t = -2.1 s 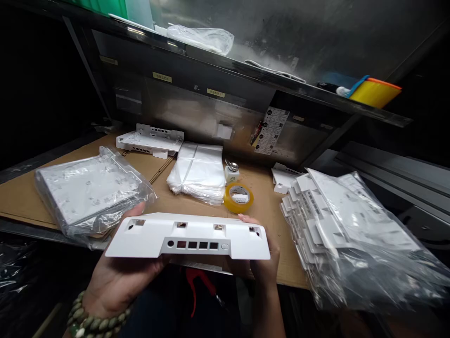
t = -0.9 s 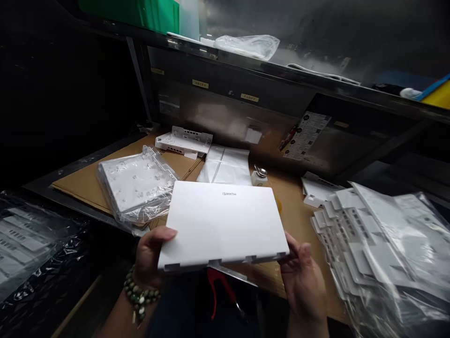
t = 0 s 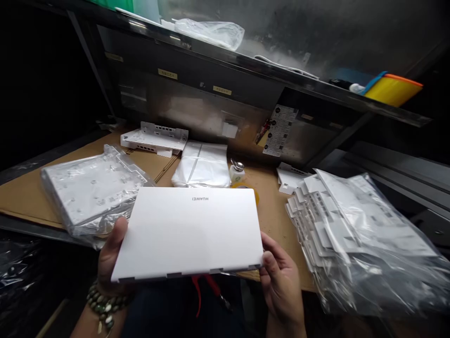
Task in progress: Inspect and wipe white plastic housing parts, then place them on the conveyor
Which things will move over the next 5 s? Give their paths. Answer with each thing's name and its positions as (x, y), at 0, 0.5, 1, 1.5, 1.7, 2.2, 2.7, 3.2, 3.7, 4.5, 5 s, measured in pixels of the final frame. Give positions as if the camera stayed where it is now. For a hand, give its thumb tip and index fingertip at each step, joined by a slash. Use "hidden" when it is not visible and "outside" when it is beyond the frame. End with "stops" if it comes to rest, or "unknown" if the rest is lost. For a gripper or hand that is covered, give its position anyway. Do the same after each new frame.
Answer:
white plastic router housing: (191, 232) (194, 232) (190, 236) (194, 233) (167, 225) (182, 205) (185, 207) (186, 206) (186, 203) (190, 199) (191, 194)
small white wiping pad: (246, 198) (246, 198) (246, 198) (246, 198) (243, 196) (249, 170) (242, 164) (221, 179) (203, 192) (238, 177) (255, 169)
left hand: (128, 218)/(156, 211) (160, 214)/(167, 206) unknown
right hand: (261, 250)/(258, 233) (257, 254)/(254, 236) (263, 239)/(266, 224) (259, 233)/(256, 221) (249, 198)/(244, 194) (248, 172)/(247, 168) (242, 163)/(241, 163) (221, 184)/(218, 180) (208, 193)/(204, 189) (184, 211)/(181, 207) (249, 163)/(248, 165)

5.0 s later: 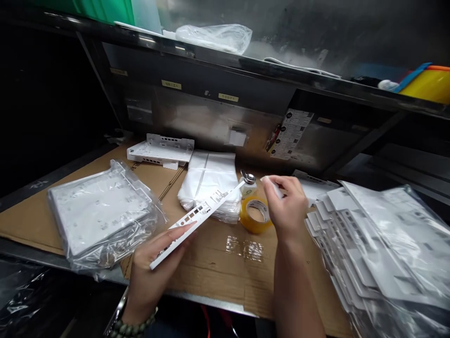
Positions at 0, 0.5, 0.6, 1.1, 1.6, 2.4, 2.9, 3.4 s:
white plastic router housing: (198, 217) (206, 217) (208, 224) (204, 236) (205, 234) (168, 245) (178, 253) (190, 263)
small white wiping pad: (271, 186) (243, 226) (231, 255) (155, 322) (162, 320) (264, 259) (266, 221) (272, 214)
left hand: (188, 242)/(190, 227) (155, 236)/(146, 197) (117, 225)/(167, 204) (172, 248)/(168, 197) (168, 250)/(161, 198) (121, 268)/(117, 214) unknown
right hand: (264, 179)/(263, 180) (234, 231)/(238, 219) (229, 265)/(234, 247) (170, 322)/(164, 312) (184, 310)/(177, 302) (269, 266)/(262, 259) (278, 227)/(272, 218) (277, 221)/(270, 214)

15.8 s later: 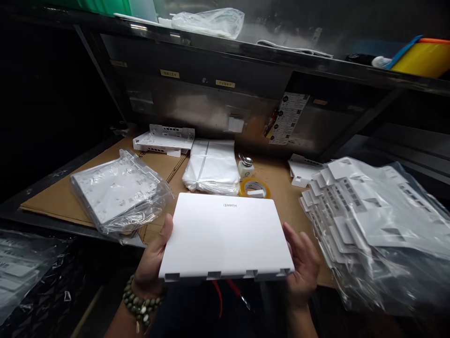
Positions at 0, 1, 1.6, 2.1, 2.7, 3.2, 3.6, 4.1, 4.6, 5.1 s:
white plastic router housing: (226, 237) (211, 240) (218, 240) (204, 233) (194, 197) (194, 198) (195, 199) (196, 199) (192, 198) (191, 195)
small white wiping pad: (256, 192) (256, 192) (256, 192) (256, 192) (256, 161) (249, 155) (205, 188) (222, 170) (231, 160) (225, 163)
left hand: (169, 215)/(201, 213) (153, 213)/(183, 206) (189, 244)/(202, 244) (179, 240)/(189, 234) (192, 217)/(195, 200) (190, 217)/(195, 200) (192, 216)/(197, 200) (193, 215)/(198, 200) (192, 216)/(193, 202) (191, 214)/(192, 201)
right hand: (287, 249)/(296, 232) (286, 272)/(273, 251) (286, 248)/(281, 234) (276, 216)/(267, 209) (255, 163)/(254, 160) (247, 156)/(246, 157) (209, 189)/(207, 189) (223, 174)/(219, 175) (230, 162)/(227, 164) (225, 166)/(222, 168)

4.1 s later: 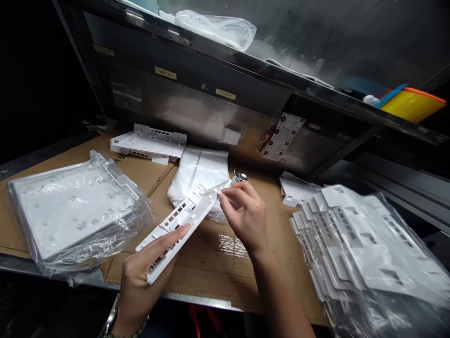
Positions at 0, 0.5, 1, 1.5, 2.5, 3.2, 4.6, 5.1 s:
white plastic router housing: (184, 226) (179, 224) (179, 221) (182, 219) (177, 236) (196, 239) hidden hidden
small white wiping pad: (219, 194) (230, 182) (224, 185) (228, 179) (291, 192) (280, 286) (256, 264) (257, 258)
left hand: (179, 247)/(188, 229) (177, 248)/(180, 231) (177, 246)/(180, 229) (178, 243)/(180, 224) (158, 255)/(158, 243) (112, 244)/(152, 206) unknown
right hand: (220, 199)/(216, 200) (229, 184)/(225, 185) (223, 189)/(220, 190) (227, 182)/(224, 182) (290, 185)/(288, 183) (276, 284)/(269, 268) (267, 269)/(262, 261) (262, 262)/(256, 256)

